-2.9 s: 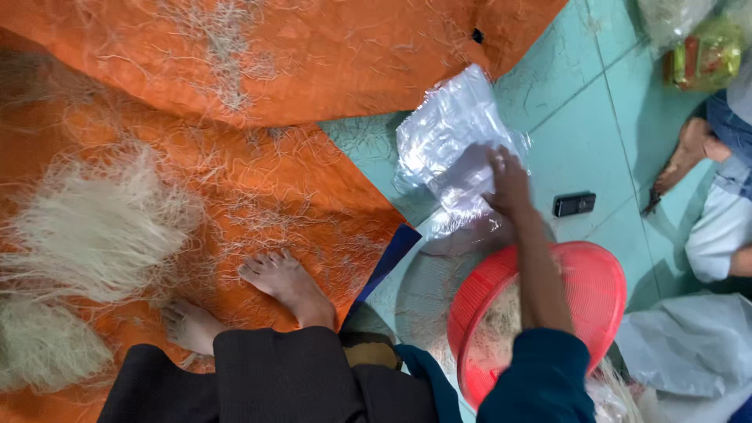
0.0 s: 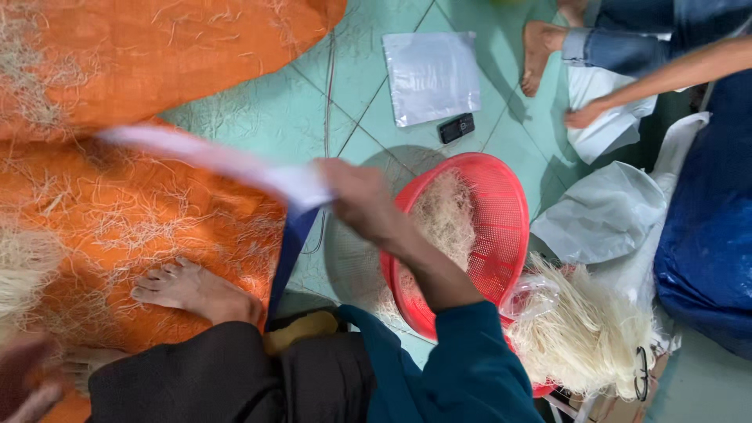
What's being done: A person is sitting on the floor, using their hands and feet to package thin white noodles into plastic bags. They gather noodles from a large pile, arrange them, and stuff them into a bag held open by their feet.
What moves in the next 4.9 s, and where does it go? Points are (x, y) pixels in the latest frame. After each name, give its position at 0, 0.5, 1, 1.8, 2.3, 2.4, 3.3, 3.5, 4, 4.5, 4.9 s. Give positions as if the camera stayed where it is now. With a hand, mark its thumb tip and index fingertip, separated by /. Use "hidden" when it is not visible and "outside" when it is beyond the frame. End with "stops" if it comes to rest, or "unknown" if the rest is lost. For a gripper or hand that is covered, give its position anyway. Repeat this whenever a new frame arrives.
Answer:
stack of clear plastic bags: (223, 162) (131, 226) (152, 185) (322, 222) (332, 232) (337, 234) (338, 210) (342, 211) (344, 218) (337, 234) (330, 256)
right hand: (320, 183)/(303, 172) (146, 208)/(129, 148) (148, 177)/(153, 176) (381, 254)/(380, 251) (368, 246)/(371, 241) (370, 259)/(380, 258) (399, 258)/(399, 252) (402, 271)/(403, 264) (384, 268)/(387, 271) (373, 253)/(375, 247) (387, 220)/(387, 215)

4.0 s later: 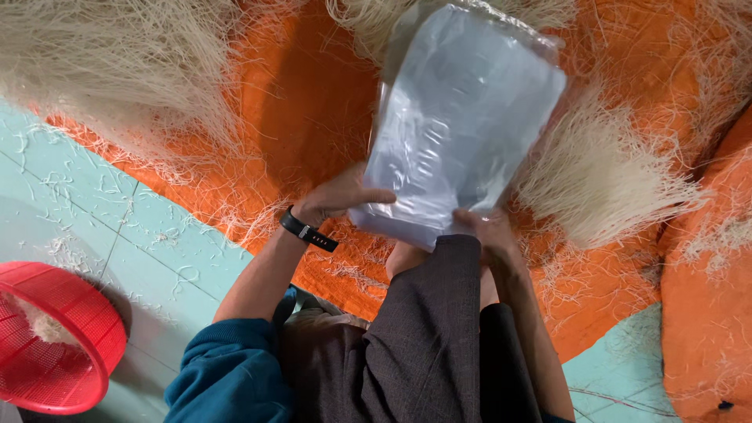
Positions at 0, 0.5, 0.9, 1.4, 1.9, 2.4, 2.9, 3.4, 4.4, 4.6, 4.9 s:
stack of clear plastic bags: (461, 127) (440, 143) (419, 173) (381, 222) (384, 232) (384, 239) (378, 180) (339, 192) (339, 184) (381, 143) (548, 142)
left hand: (402, 197)/(404, 178) (375, 205)/(375, 192) (322, 214)/(309, 228) (291, 249)/(254, 253) (288, 249)/(255, 255) (286, 255)/(267, 262) (307, 216)/(302, 220) (315, 232)/(316, 223) (325, 251)/(321, 230) (360, 225)/(358, 206) (479, 203)/(480, 190)
right hand: (458, 211)/(457, 213) (463, 194)/(468, 186) (520, 182)/(523, 174) (503, 206)/(497, 218) (497, 222)/(484, 228) (512, 238)/(499, 241) (496, 181)/(470, 174) (442, 199)/(437, 186) (491, 167)/(513, 130) (513, 179)/(539, 137) (589, 211)/(607, 178)

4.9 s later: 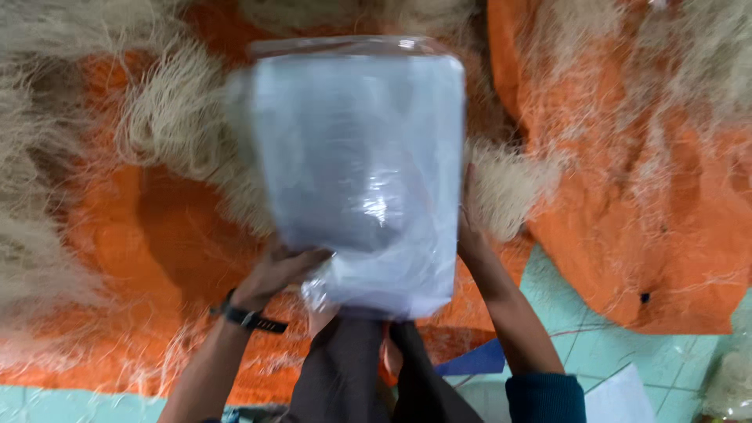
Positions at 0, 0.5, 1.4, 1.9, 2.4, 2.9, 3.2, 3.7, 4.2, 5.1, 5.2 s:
stack of clear plastic bags: (362, 176) (366, 173) (369, 171) (365, 158) (378, 154) stops
single clear plastic bag: hidden outside outside (551, 215) (415, 224) (385, 216) (376, 199) (393, 176) (285, 152) (314, 164) (304, 167)
left hand: (331, 246)/(329, 236) (339, 212)/(331, 218) (340, 223)/(332, 215) (324, 213)/(306, 187) (356, 272)/(355, 214) (342, 283)/(344, 211) (335, 289)/(347, 200) (325, 241)/(327, 236) (354, 236)/(362, 232) (370, 242)/(360, 252) (364, 241)/(360, 249)
right hand: (442, 206)/(438, 177) (606, 19)/outside (580, 28)/(595, 36) (557, 225)/(555, 217) (475, 225)/(472, 219) (441, 203)/(444, 207) (440, 201)/(442, 202) (450, 189)/(451, 185) (439, 291)/(453, 286) (372, 258)/(370, 251) (379, 254)/(378, 250)

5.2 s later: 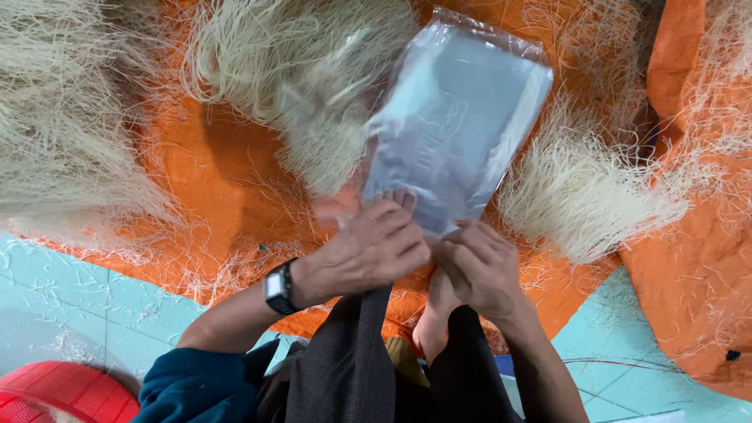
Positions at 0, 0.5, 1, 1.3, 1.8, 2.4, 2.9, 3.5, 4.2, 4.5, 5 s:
single clear plastic bag: (370, 141) (354, 224) (411, 204) (440, 138) (445, 127) (447, 148) (450, 143) (458, 142) (461, 140) (464, 134) (446, 127)
single clear plastic bag: hidden (428, 262) (536, 192) (602, 52) hidden hidden hidden hidden hidden hidden hidden
left hand: (421, 237)/(414, 244) (417, 269)/(412, 251) (364, 279)/(379, 277) (402, 205)/(421, 193) (452, 224)/(457, 223) (456, 233)/(457, 204) (432, 211)/(419, 219) (398, 214)/(375, 207) (386, 183)/(402, 176) (386, 173)/(387, 168) (411, 223)/(415, 206)
right hand: (434, 251)/(434, 245) (447, 273)/(450, 263) (600, 155)/(593, 177) (594, 111)/(642, 88) (450, 208)/(483, 168) (480, 221)/(481, 210) (447, 246)/(444, 233) (482, 200)/(475, 211) (429, 225)/(452, 214) (457, 204)/(463, 197) (467, 255)/(504, 245)

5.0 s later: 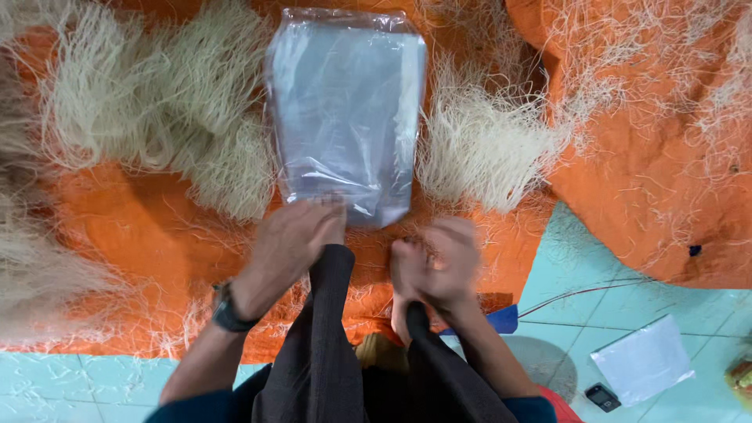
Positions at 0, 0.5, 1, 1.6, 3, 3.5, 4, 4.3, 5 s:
single clear plastic bag: (343, 120) (343, 120) (343, 120) (343, 120) (343, 120) (343, 120) (339, 117) (341, 106) (348, 102)
small bundle of white noodles: (484, 143) (480, 132) (481, 136) (464, 178) (465, 180) (471, 179) (479, 197) (357, 239) (382, 201)
left hand: (338, 223)/(338, 206) (480, 156)/(426, 120) (476, 162)/(423, 136) (472, 230)/(467, 232) (355, 207)/(359, 189) (318, 206)/(329, 198) (314, 175)/(306, 184) (309, 172)/(328, 147) (326, 183)/(342, 166)
right hand: (392, 239)/(424, 219) (472, 124)/(543, 99) (484, 130)/(545, 120) (467, 184)/(499, 138) (430, 202)/(452, 150) (443, 185)/(460, 149) (452, 207)/(490, 166) (362, 251)/(353, 213) (351, 198)/(364, 184)

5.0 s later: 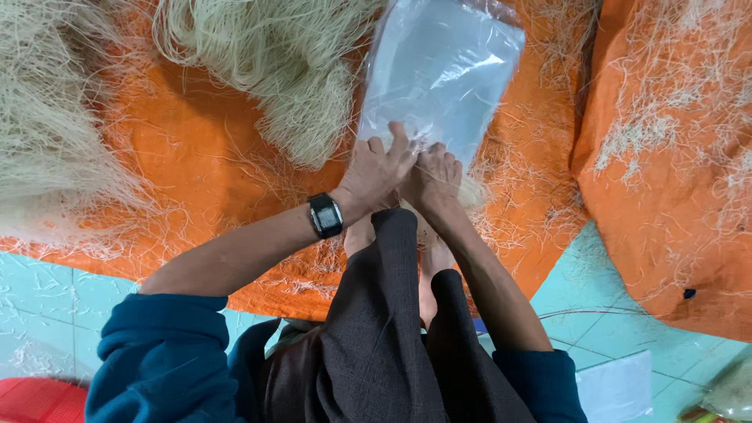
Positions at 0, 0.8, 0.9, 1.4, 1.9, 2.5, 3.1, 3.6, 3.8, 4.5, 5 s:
single clear plastic bag: (437, 78) (435, 78) (434, 79) (435, 85) (431, 90) (417, 89) (406, 92) (412, 99) (410, 97) (380, 110) (369, 115)
small bundle of white noodles: (435, 182) (426, 173) (427, 176) (422, 174) (419, 173) (393, 159) (383, 159) (390, 147) (391, 142) (392, 156) (380, 152)
left hand: (392, 149)/(413, 137) (358, 152)/(361, 153) (364, 161)/(364, 160) (362, 152)/(364, 151) (368, 149)/(364, 148) (386, 141)/(392, 138) (400, 153)/(407, 153) (386, 186)/(384, 181) (400, 179)/(402, 178) (373, 198)/(367, 198) (356, 188)/(349, 190)
right hand: (405, 172)/(419, 162) (396, 178)/(421, 140) (395, 178)/(422, 140) (402, 173)/(430, 135) (401, 170)/(424, 139) (369, 180)/(394, 133) (366, 183)/(374, 164) (379, 172)/(411, 150) (386, 155)/(417, 117) (393, 218)/(421, 177) (400, 214)/(421, 181)

